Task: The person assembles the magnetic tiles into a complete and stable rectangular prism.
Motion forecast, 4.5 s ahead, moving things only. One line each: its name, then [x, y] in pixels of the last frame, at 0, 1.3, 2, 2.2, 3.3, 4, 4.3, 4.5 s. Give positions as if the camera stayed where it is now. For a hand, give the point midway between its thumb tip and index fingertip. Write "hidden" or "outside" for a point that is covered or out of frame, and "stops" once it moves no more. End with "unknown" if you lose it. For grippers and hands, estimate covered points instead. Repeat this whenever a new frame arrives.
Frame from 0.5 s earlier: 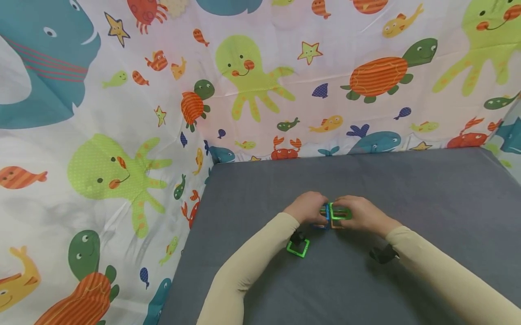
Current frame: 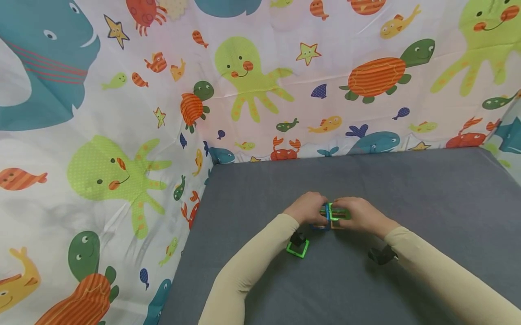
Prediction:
left hand: [327, 214] [328, 204] [307, 219] [306, 216] [321, 203] [320, 205] stops
right hand: [335, 214] [335, 209] [340, 198] [343, 203] [342, 224] stops

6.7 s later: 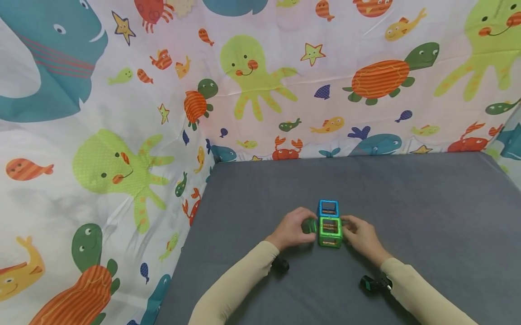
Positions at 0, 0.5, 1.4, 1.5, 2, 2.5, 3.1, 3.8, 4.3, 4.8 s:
left hand: [318, 226] [320, 226] [321, 221] [319, 219] [321, 221] [321, 222] [318, 213] [314, 194] [303, 211] [302, 214]
right hand: [342, 222] [342, 222] [342, 222] [342, 222] [342, 223] [342, 222] [345, 223] [354, 235] [359, 218] [354, 215]

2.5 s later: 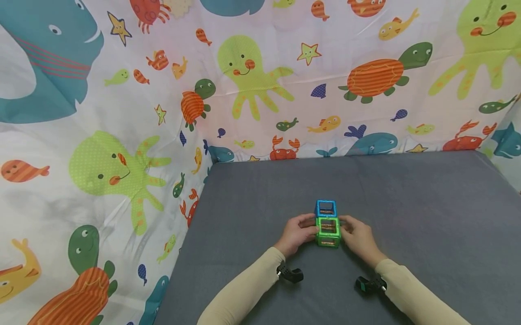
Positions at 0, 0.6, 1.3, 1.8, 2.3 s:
left hand: [319, 221] [315, 212] [311, 193] [301, 210] [300, 213]
right hand: [340, 221] [343, 222] [351, 233] [357, 216] [351, 213]

